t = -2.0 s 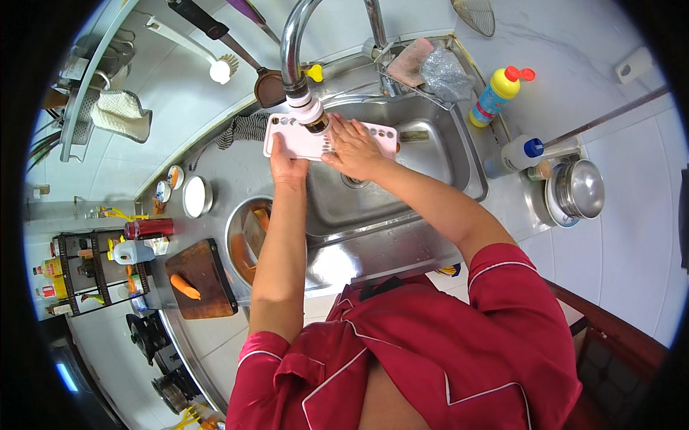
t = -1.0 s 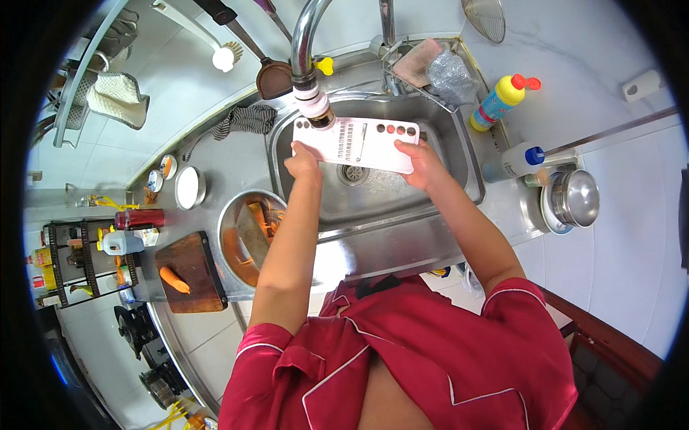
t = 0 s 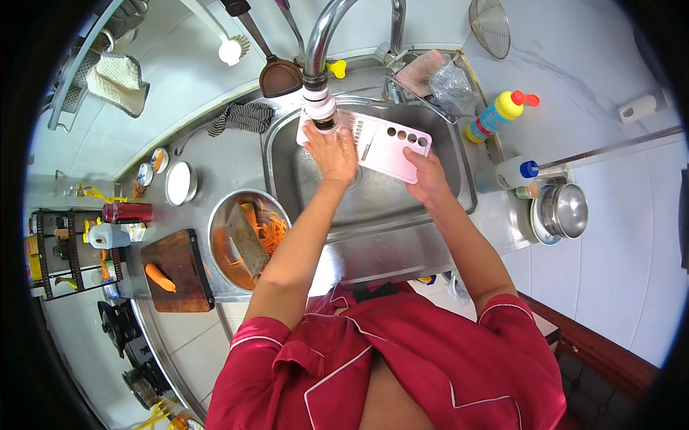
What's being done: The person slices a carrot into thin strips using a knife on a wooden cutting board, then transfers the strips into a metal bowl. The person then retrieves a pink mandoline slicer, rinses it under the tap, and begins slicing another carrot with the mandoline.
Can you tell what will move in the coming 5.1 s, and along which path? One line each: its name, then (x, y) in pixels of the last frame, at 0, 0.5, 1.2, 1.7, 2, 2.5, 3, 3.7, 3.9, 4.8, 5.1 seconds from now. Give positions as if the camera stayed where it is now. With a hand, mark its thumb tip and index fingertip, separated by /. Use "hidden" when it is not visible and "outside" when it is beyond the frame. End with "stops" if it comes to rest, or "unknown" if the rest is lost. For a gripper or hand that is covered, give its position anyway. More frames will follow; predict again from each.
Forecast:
pink mandoline slicer: (366, 143) (337, 144) (339, 161) (315, 181) (317, 164) (326, 148) (302, 157) (254, 137) (235, 147) (267, 159) (230, 149)
cleaver with wooden handle: (248, 242) (248, 242) (248, 242) (248, 242) (248, 242) (248, 242) (248, 242) (248, 242) (248, 242) (248, 242) (223, 290)
left hand: (350, 131)/(321, 117) (347, 137)/(339, 110) (316, 159)/(306, 166) (295, 187)/(293, 197) (305, 182)/(305, 192) (322, 171)/(326, 171) (306, 190)/(309, 186) (241, 178)/(242, 154) (238, 187)/(242, 166) (264, 187)/(266, 183) (233, 178)/(239, 173)
right hand: (405, 149)/(400, 139) (376, 140)/(368, 134) (380, 129)/(373, 131) (341, 133)/(341, 132) (321, 145)/(318, 142) (368, 103)/(366, 109) (325, 162)/(321, 160) (297, 145)/(292, 144) (282, 159)/(277, 154) (281, 301)/(296, 271) (274, 296)/(275, 268)

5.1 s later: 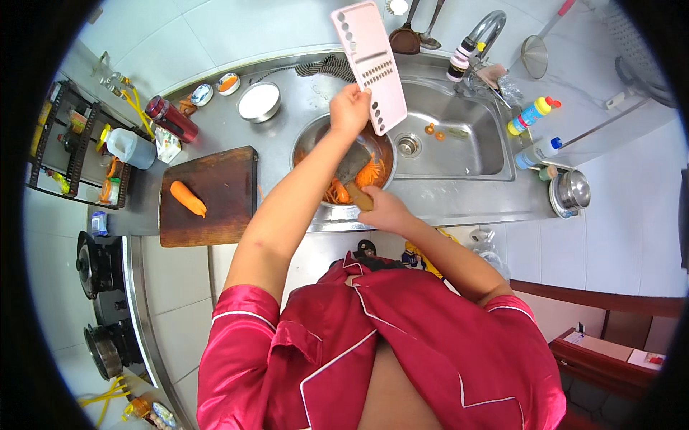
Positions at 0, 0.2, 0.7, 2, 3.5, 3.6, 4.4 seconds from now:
pink mandoline slicer: (374, 68) (367, 59) (398, 76) (344, 102) (284, 155) (281, 151) (319, 173)
cleaver with wooden handle: (351, 164) (354, 162) (379, 165) (216, 184) stops
whole peeled carrot: (188, 199) (188, 199) (188, 199) (188, 199) (182, 179) (181, 164) (348, 181)
left hand: (365, 91)/(367, 91) (358, 84)/(359, 88) (398, 91)/(403, 90) (336, 114)/(340, 117) (280, 173)/(290, 171) (278, 174)/(287, 173) (300, 171)/(317, 169)
right hand: (362, 213)/(365, 188) (393, 216)/(383, 198) (431, 212)/(417, 194) (399, 193)/(406, 199) (193, 181)/(191, 167) (190, 171)/(192, 158) (348, 185)/(354, 157)

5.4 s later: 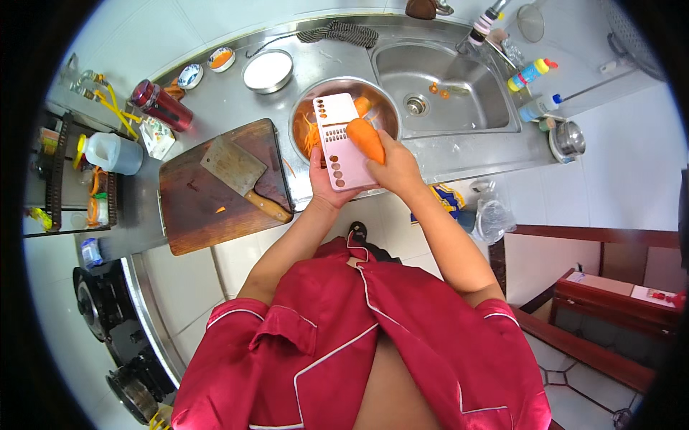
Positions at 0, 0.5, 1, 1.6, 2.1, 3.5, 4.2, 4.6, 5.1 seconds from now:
pink mandoline slicer: (342, 139) (330, 146) (326, 143) (327, 139) (332, 147) (333, 153) (329, 149) (323, 149) (325, 158)
whole peeled carrot: (367, 142) (368, 142) (347, 144) (344, 138) (353, 146) (347, 171) (344, 172) (338, 145) (349, 167)
left hand: (321, 146)/(353, 132) (308, 154)/(348, 133) (306, 149)/(342, 135) (316, 155)/(346, 140) (319, 159)/(353, 148) (325, 177)/(351, 167) (320, 172)/(347, 159) (318, 169)/(343, 156) (316, 179)/(343, 172)
right hand: (370, 161)/(384, 130) (367, 163)/(386, 127) (352, 167)/(361, 129) (337, 156)/(340, 128) (353, 160)/(365, 129) (339, 190)/(351, 162) (343, 184)/(352, 157) (328, 158)/(340, 136) (349, 153)/(341, 151)

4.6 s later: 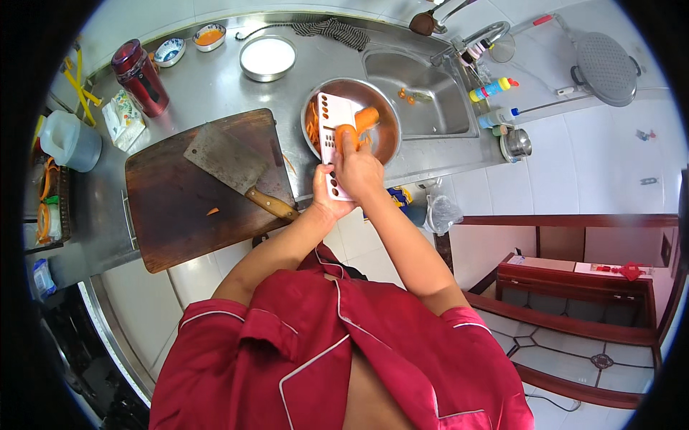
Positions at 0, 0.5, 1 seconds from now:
whole peeled carrot: (346, 142) (360, 164) (347, 178)
left hand: (330, 165)/(353, 153) (329, 175)/(354, 168) (329, 176)/(352, 164)
right hand: (338, 154)/(348, 133) (367, 151)/(351, 148) (348, 197)/(358, 166)

